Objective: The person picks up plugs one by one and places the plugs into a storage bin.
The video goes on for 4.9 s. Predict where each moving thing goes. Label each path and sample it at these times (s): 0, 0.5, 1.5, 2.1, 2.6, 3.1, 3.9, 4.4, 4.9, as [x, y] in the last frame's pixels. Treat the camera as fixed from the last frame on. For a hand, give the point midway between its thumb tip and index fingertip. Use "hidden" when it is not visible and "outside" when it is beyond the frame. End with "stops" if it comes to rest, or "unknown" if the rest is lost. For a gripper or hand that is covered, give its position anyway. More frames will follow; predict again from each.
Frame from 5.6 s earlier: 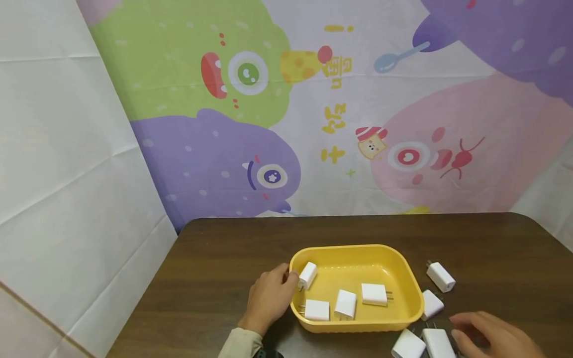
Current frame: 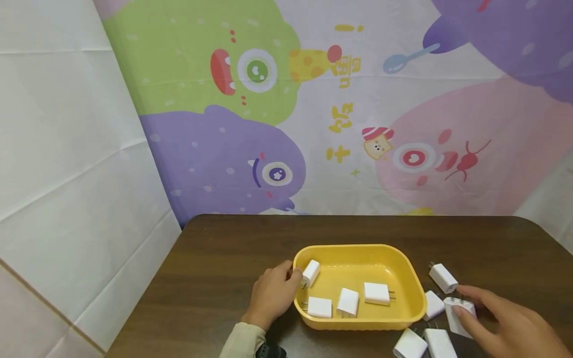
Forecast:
white charger plug: [459, 316] [448, 310] [425, 295] [407, 291] [394, 284] [386, 283] [364, 277] [354, 278] [336, 278]
right hand: [442, 298] [432, 291] [413, 277] [397, 277] [387, 272] [378, 271] [357, 270] [348, 269] [351, 265]

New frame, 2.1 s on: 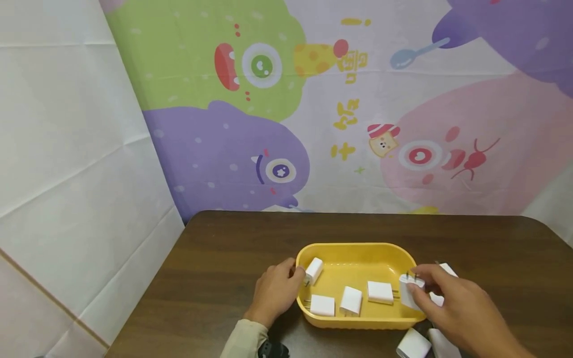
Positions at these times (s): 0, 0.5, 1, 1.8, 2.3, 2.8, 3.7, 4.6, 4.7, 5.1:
white charger plug: [411, 290] [398, 284] [390, 282] [367, 276] [358, 277] [339, 277] stops
right hand: [401, 276] [391, 272] [382, 270] [361, 269] [351, 268] [354, 264] [372, 274] [407, 269] [411, 271] [426, 280]

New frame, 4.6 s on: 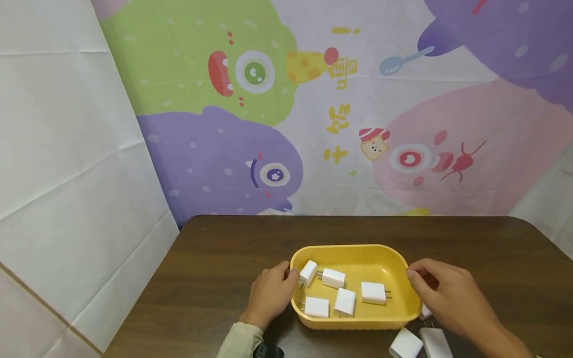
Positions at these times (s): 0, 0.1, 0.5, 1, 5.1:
right hand: [398, 269] [402, 270] [416, 279] [424, 302] [446, 355]

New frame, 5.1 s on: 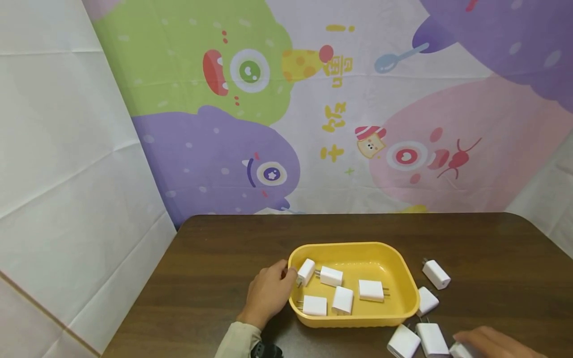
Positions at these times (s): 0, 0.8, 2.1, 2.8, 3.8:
white charger plug: [461, 351] [454, 333] [430, 301] [419, 296] [401, 286]
right hand: [443, 351] [426, 323] [414, 301] [404, 289] [388, 281]

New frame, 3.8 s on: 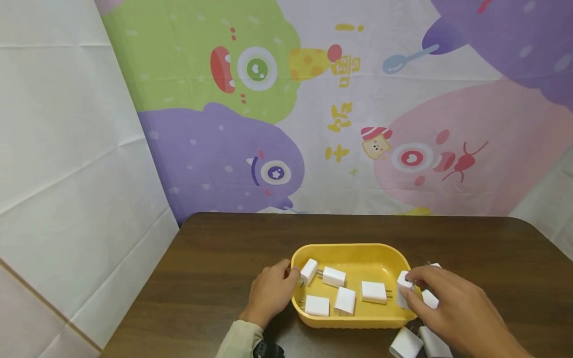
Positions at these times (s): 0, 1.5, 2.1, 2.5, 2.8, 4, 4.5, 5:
white charger plug: [405, 288] [380, 301] [370, 307] stops
right hand: [392, 283] [367, 292] [365, 293] [370, 288] [382, 284] [417, 277] [422, 274] [424, 273]

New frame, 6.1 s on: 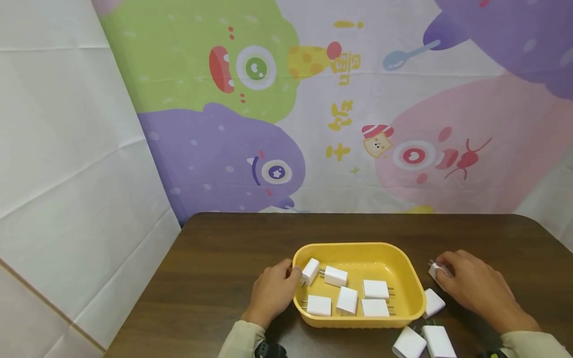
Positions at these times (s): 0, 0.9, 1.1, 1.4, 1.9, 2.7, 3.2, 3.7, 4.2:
white charger plug: [437, 271] [443, 276] [446, 279] [449, 278] [438, 266] [405, 262] [389, 267] [375, 274] [372, 269]
right hand: [425, 264] [430, 269] [431, 270] [433, 268] [422, 256] [391, 252] [373, 261] [361, 267] [362, 263]

